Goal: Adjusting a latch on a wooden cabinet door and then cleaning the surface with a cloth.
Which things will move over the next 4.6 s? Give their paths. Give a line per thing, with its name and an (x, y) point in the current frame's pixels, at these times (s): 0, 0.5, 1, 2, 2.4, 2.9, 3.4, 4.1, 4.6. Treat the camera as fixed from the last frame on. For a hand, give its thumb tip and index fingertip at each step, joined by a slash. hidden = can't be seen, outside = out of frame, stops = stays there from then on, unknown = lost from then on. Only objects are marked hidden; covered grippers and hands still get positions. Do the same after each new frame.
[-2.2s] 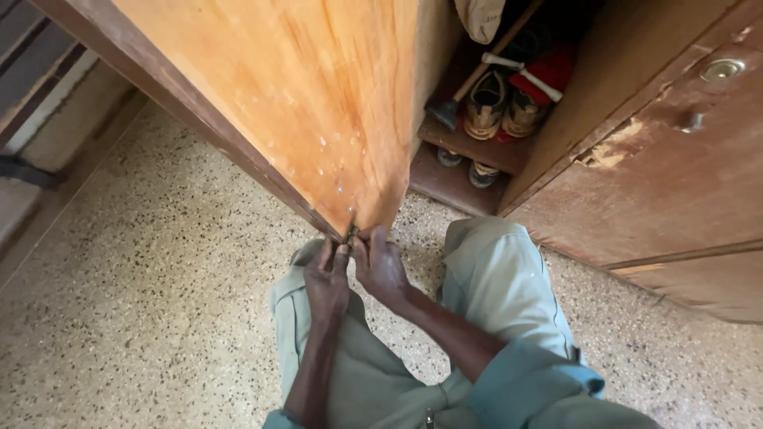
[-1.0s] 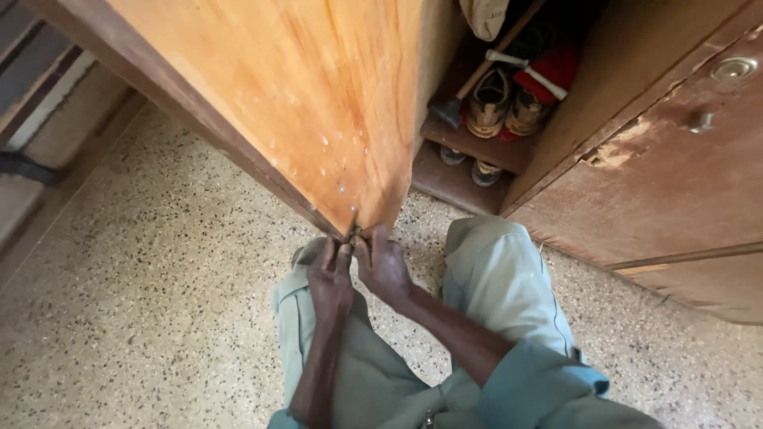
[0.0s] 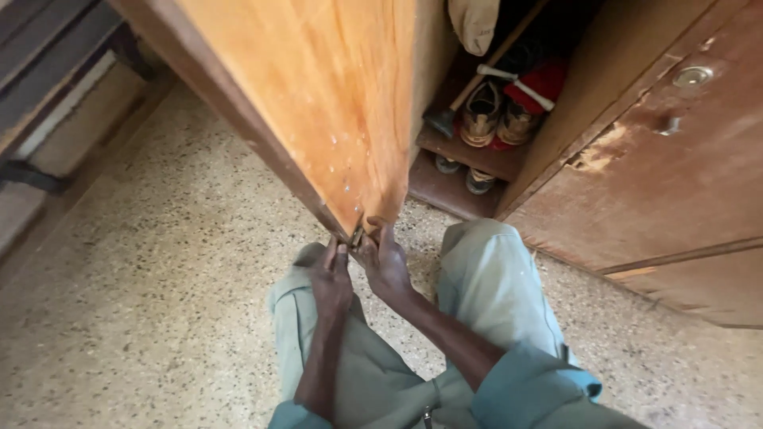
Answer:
wooden cabinet door: (316, 93) (321, 96) (323, 102) (330, 105) (325, 104) (326, 105) (319, 103) (338, 106) (346, 106)
small screwdriver with pale handle: hidden hidden hidden hidden hidden (392, 265) (387, 262) (373, 259) hidden
left hand: (345, 244)/(336, 232) (346, 245)/(343, 229) (343, 243)/(338, 233) (356, 255)/(342, 235) (354, 252)/(357, 242) (359, 250)/(331, 234) (353, 248)/(346, 233) (357, 247)/(352, 234) (344, 242)/(345, 228)
right hand: (362, 243)/(367, 223) (354, 254)/(363, 225) (353, 256)/(364, 233) (356, 255)/(371, 227) (360, 253)/(369, 232) (386, 248)/(385, 248) (375, 242)/(366, 243) (373, 244)/(362, 258) (365, 241)/(363, 252)

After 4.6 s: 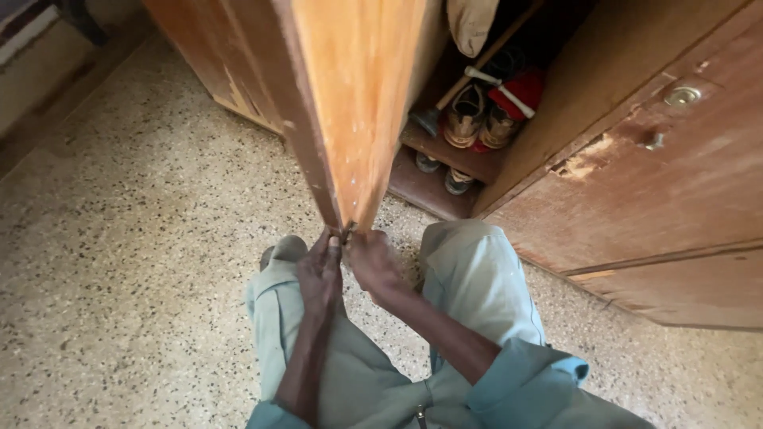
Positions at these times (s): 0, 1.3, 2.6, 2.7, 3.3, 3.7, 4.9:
wooden cabinet door: (348, 95) (354, 97) (351, 91) (362, 88) (363, 90) (357, 88) (354, 85)
left hand: (338, 237)/(338, 223) (351, 238)/(344, 232) (356, 238)/(342, 222) (355, 240)/(338, 225) (355, 241)/(347, 234) (347, 242)/(332, 227) (344, 242)/(333, 228)
right hand: (358, 237)/(354, 248) (364, 228)/(361, 228) (362, 227)/(364, 223) (369, 224)/(371, 221) (363, 245)/(361, 237) (352, 240)/(355, 230) (354, 238)/(356, 227)

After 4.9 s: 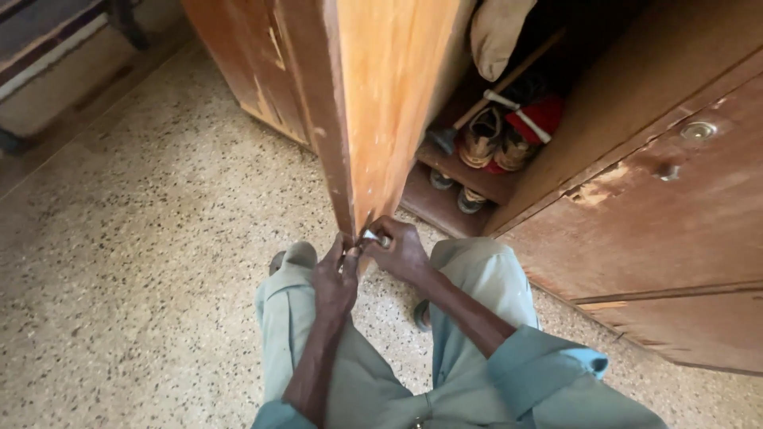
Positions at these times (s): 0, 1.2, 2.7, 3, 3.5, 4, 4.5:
wooden cabinet door: (376, 98) (376, 94) (377, 101) (377, 101) (395, 106) (398, 112) (396, 113)
brass latch: (361, 240) (362, 237) (359, 242) (359, 241) (370, 252) stops
small screwdriver with pale handle: (377, 238) (375, 230) (377, 245) (385, 241) (409, 246) (391, 258) (393, 263)
left hand: (354, 248)/(344, 234) (358, 248)/(339, 236) (359, 255)/(357, 256) (348, 251)/(355, 253) (359, 263)/(358, 257) (361, 266)/(360, 258) (376, 260)/(361, 254)
right hand: (364, 245)/(367, 234) (369, 241)/(369, 234) (362, 253)/(363, 252) (371, 252)/(377, 254) (397, 253)/(392, 253) (369, 267)/(376, 269) (383, 263)/(381, 279)

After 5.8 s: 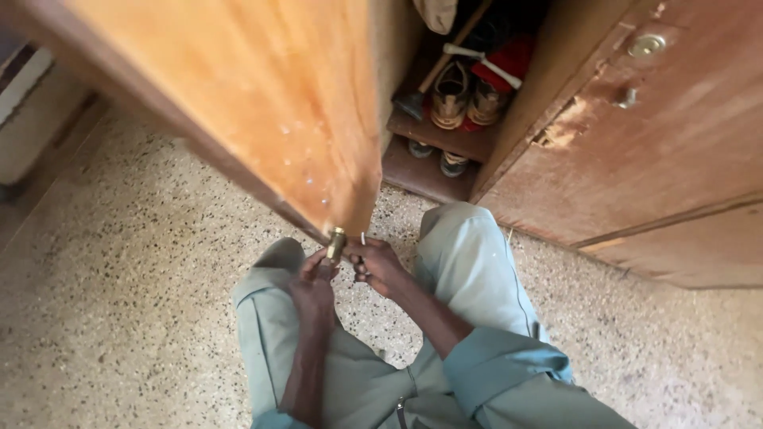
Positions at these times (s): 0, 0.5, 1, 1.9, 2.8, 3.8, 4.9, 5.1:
brass latch: (336, 243) (339, 235) (341, 235) (348, 237) (343, 244) (349, 244) stops
small screwdriver with pale handle: (362, 242) (367, 233) (365, 233) (374, 235) (369, 247) (379, 238) stops
left hand: (331, 262)/(329, 250) (338, 254)/(337, 251) (340, 253)/(339, 250) (349, 254)/(351, 250) (331, 249)/(336, 251) (338, 254)/(344, 251) (353, 257)/(351, 252) (355, 254)/(354, 250)
right hand: (346, 243)/(346, 245) (351, 234)/(348, 230) (352, 239)/(348, 229) (362, 237)/(358, 233) (353, 250)/(353, 258) (362, 241)/(361, 243) (355, 248)/(354, 247) (356, 249)/(354, 244)

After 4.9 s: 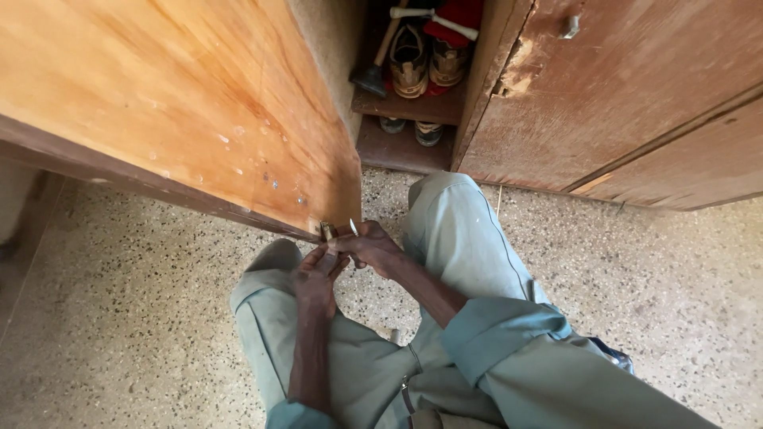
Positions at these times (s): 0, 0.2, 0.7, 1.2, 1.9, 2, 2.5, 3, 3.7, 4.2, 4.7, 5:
wooden cabinet door: (209, 105) (209, 105) (209, 105) (209, 105) (209, 105) (209, 105) (210, 112) (209, 109) (247, 118) (263, 112) (254, 120) (245, 118)
small screwdriver with pale handle: (354, 230) (353, 227) (343, 234) (344, 234) (351, 228) (347, 229) (337, 233) (347, 232) (342, 231) (347, 229) (352, 229) (345, 230)

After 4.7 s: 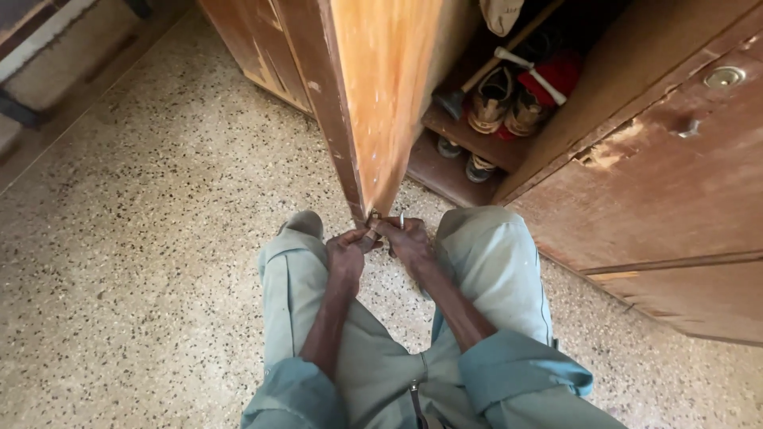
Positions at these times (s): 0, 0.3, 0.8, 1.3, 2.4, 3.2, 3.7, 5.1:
wooden cabinet door: (372, 89) (361, 85) (347, 73) (333, 61) (328, 51) (342, 47) (333, 35) (337, 35)
brass latch: (374, 219) (368, 218) (368, 215) (365, 217) (380, 207) (384, 200) hidden hidden
small screwdriver with pale handle: (402, 223) (395, 221) (393, 221) (394, 220) (394, 222) (399, 202) hidden hidden
left hand: (376, 231)/(377, 227) (371, 231)/(372, 226) (365, 229)/(364, 229) (350, 226)/(354, 228) (361, 230)/(356, 213) (370, 221)/(350, 201) (379, 188)/(362, 177) (380, 200)/(375, 183)
right hand: (373, 224)/(373, 225) (371, 223)/(372, 224) (369, 220)/(367, 226) (377, 213)/(375, 232) (375, 221)/(373, 224) (384, 198)/(376, 198) (388, 187)/(378, 211) (388, 181)/(381, 185)

